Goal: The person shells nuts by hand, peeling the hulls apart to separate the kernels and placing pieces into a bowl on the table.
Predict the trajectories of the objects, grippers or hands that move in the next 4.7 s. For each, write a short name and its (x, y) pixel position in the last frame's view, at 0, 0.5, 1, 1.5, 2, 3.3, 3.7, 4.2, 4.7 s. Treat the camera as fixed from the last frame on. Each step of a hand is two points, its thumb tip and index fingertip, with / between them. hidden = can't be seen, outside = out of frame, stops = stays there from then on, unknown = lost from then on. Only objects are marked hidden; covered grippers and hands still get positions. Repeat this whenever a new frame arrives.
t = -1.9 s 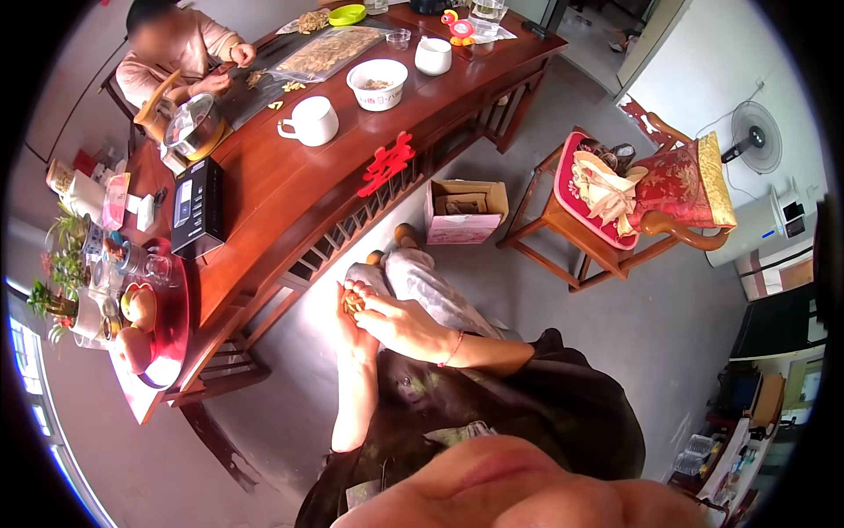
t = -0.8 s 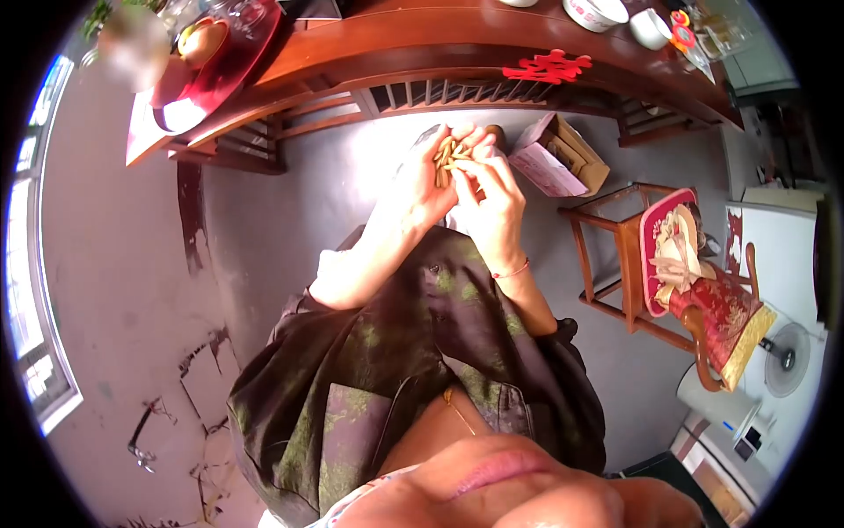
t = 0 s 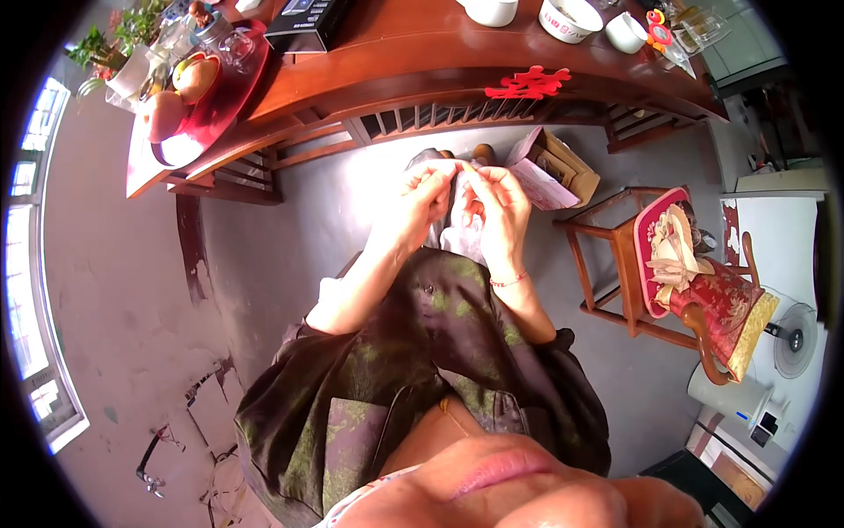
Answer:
handful of tan oblong nuts: (432, 184) (428, 188) (423, 191) (426, 190) (424, 191) (425, 183) (430, 185) (436, 194) (404, 178)
single tan oblong nut: (460, 162) (459, 179) (449, 180) (449, 181) (445, 183) (455, 178) (466, 177) (470, 164) (445, 165)
left hand: (443, 167)/(458, 171) (450, 184)/(457, 180) (450, 187)/(453, 188) (451, 187)/(451, 191) (449, 191)/(451, 189) (448, 180)/(451, 184) (454, 181)/(456, 185) (465, 193)/(459, 192) (436, 168)/(438, 163)
right hand: (476, 178)/(477, 177) (470, 185)/(461, 189) (463, 193)/(458, 205) (469, 194)/(470, 198) (467, 197)/(466, 205) (465, 199)/(469, 194) (475, 187)/(472, 185) (482, 167)/(462, 168) (467, 172)/(448, 171)

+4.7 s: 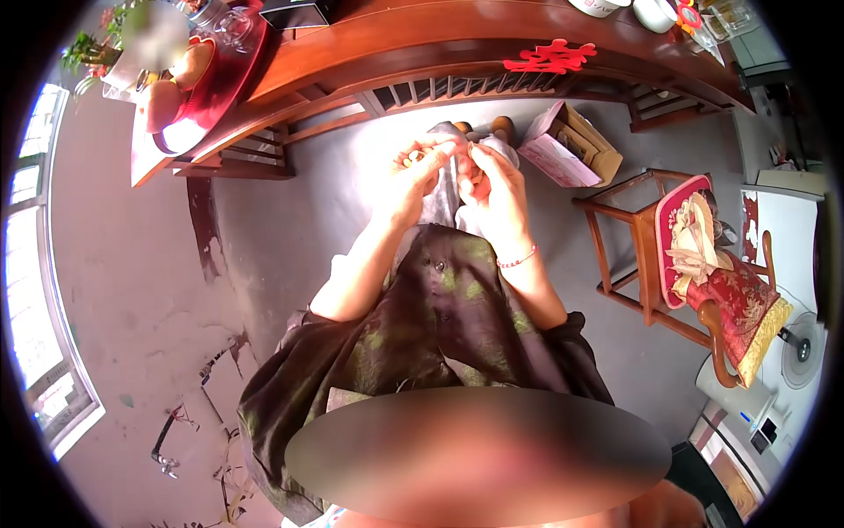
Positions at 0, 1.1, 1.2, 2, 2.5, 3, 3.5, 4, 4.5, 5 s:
handful of tan oblong nuts: (413, 158) (410, 159) (409, 161) (407, 152) (405, 148) (418, 163) (430, 164) (432, 162) (439, 175) hidden
single tan oblong nut: (458, 144) (456, 148) (455, 149) (481, 129) (461, 144) (454, 127) (453, 133) hidden hidden hidden
single tan oblong nut: hidden hidden hidden hidden hidden hidden hidden hidden (454, 169) (484, 156)
left hand: (447, 148)/(450, 142) (443, 147)/(442, 145) (442, 148)/(442, 147) (417, 130)/(438, 145) (386, 121)/(416, 108) (401, 132)/(439, 121) (414, 131)/(444, 130) (422, 131)/(441, 135) (431, 135)/(457, 137) (436, 135)/(436, 173)
right hand: (482, 152)/(461, 151) (471, 160)/(459, 148) (480, 155)/(466, 147) (499, 141)/(482, 133) (478, 149)/(471, 133) (463, 142)/(466, 133) (465, 145)/(463, 136) (462, 160)/(456, 144) (469, 172)/(475, 168) (500, 159)/(502, 157)

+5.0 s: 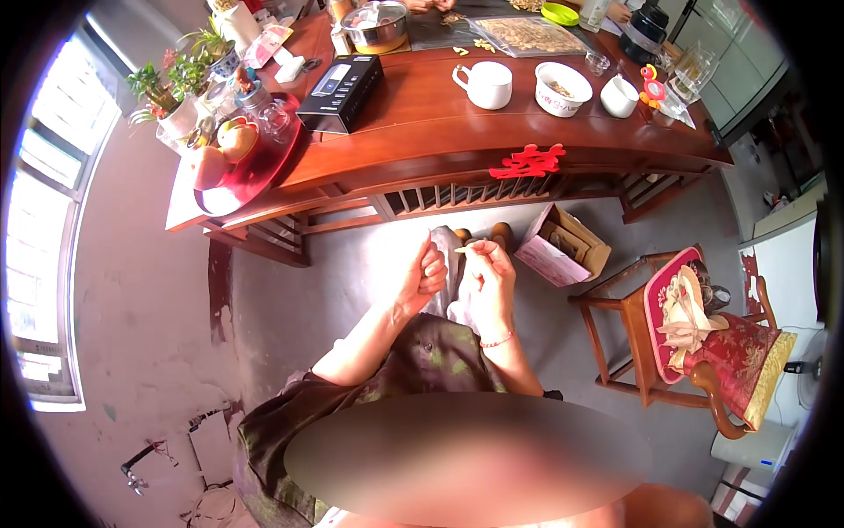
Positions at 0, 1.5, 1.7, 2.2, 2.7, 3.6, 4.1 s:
single tan oblong nut: (460, 249) (441, 254) (439, 255) stops
left hand: (424, 233)/(423, 264) (435, 250)/(442, 251) (436, 255)/(443, 255) (437, 258)/(442, 261) (439, 261)/(438, 265) (435, 261)/(437, 260) (432, 262)/(435, 261)
right hand: (472, 251)/(474, 250) (454, 257)/(443, 268) (452, 258)/(445, 267) (451, 261)/(448, 272) (455, 264)/(451, 270) (451, 266)/(446, 276) (447, 265)/(441, 271)

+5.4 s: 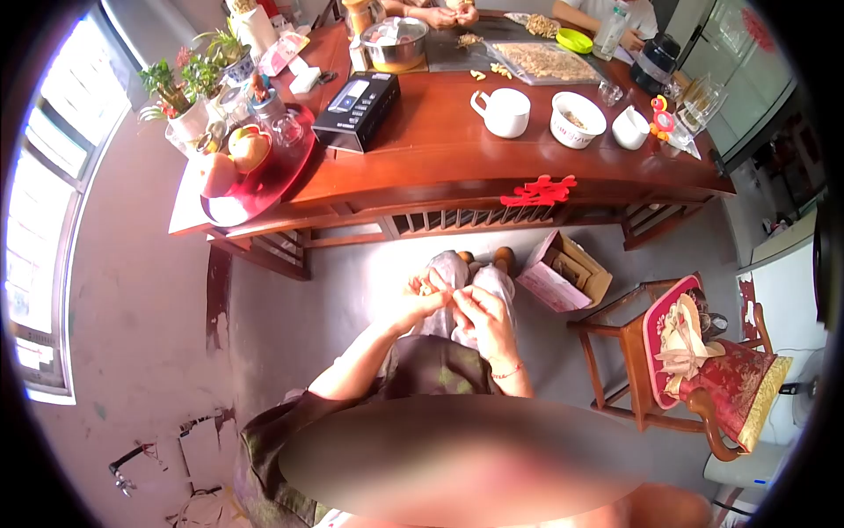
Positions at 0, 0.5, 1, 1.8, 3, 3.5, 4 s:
handful of tan oblong nuts: (421, 286) (422, 286) (430, 288) (446, 301) (426, 288) (424, 288) (411, 278)
single tan oblong nut: (450, 293) (451, 285) (463, 281) (471, 283) (451, 286) (450, 285) hidden
left hand: (448, 293)/(443, 293) (447, 285)/(445, 287) (456, 284)/(458, 285) (472, 303)/(472, 295) (450, 289)/(450, 287) (448, 288)/(449, 284) (417, 261)/(425, 264)
right hand: (461, 295)/(454, 303) (458, 291)/(455, 287) (471, 285)/(465, 288) (482, 281)/(468, 282) (465, 293)/(454, 297) (458, 296)/(450, 294) (486, 285)/(475, 284)

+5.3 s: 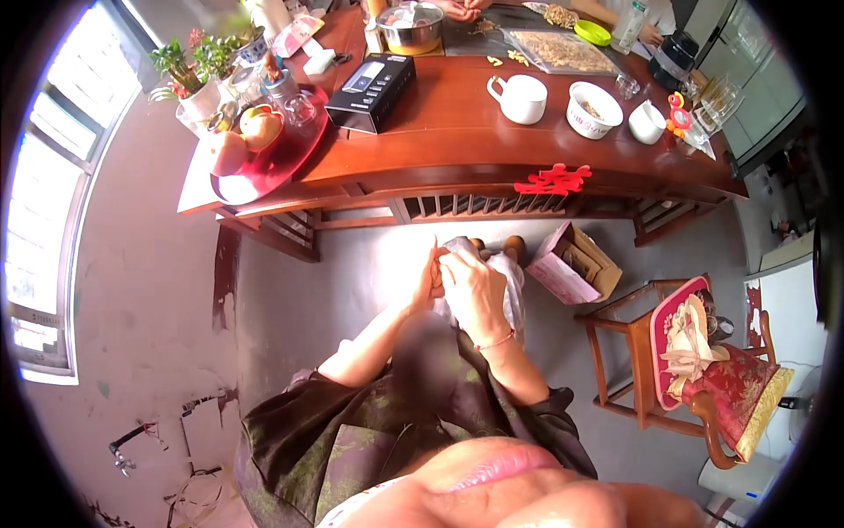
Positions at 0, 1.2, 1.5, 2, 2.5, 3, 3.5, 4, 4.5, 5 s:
left hand: (430, 238)/(454, 255) (451, 256)/(445, 263) (452, 260)/(449, 266) (451, 268)/(457, 266) (453, 270)/(458, 267) (452, 272)/(454, 273) (453, 272)/(461, 270) (455, 272)/(460, 273) (451, 273)/(451, 275) (450, 273)/(449, 276)
right hand: (451, 268)/(447, 264) (464, 265)/(467, 263) (464, 271)/(458, 277) (471, 269)/(464, 280) (471, 269)/(465, 282) (473, 272)/(466, 286) (473, 273)/(467, 287) (473, 272)/(468, 285) (468, 274)/(464, 284) (468, 274)/(462, 288)

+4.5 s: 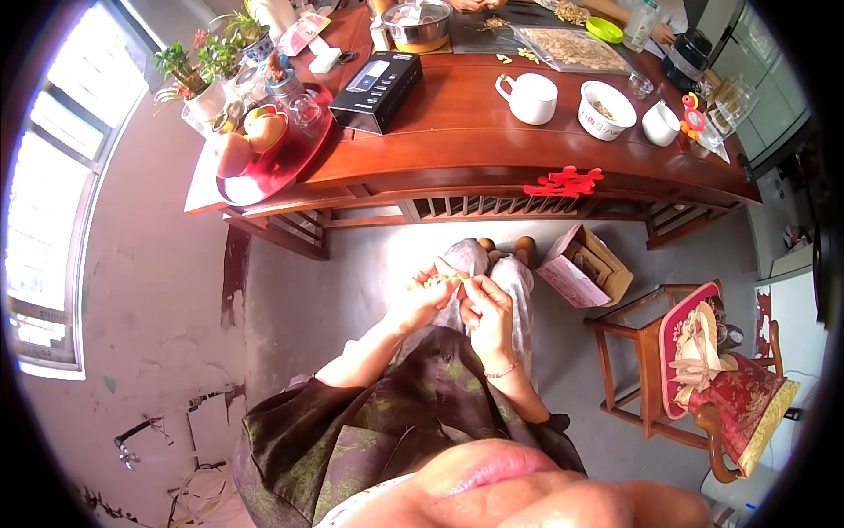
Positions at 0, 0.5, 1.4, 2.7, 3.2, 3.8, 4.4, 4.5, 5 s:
right hand: (472, 281)/(467, 292) (472, 282)/(465, 296) (469, 283)/(462, 297) (462, 284)/(458, 289) (463, 282)/(462, 287) (465, 284)/(467, 285) stops

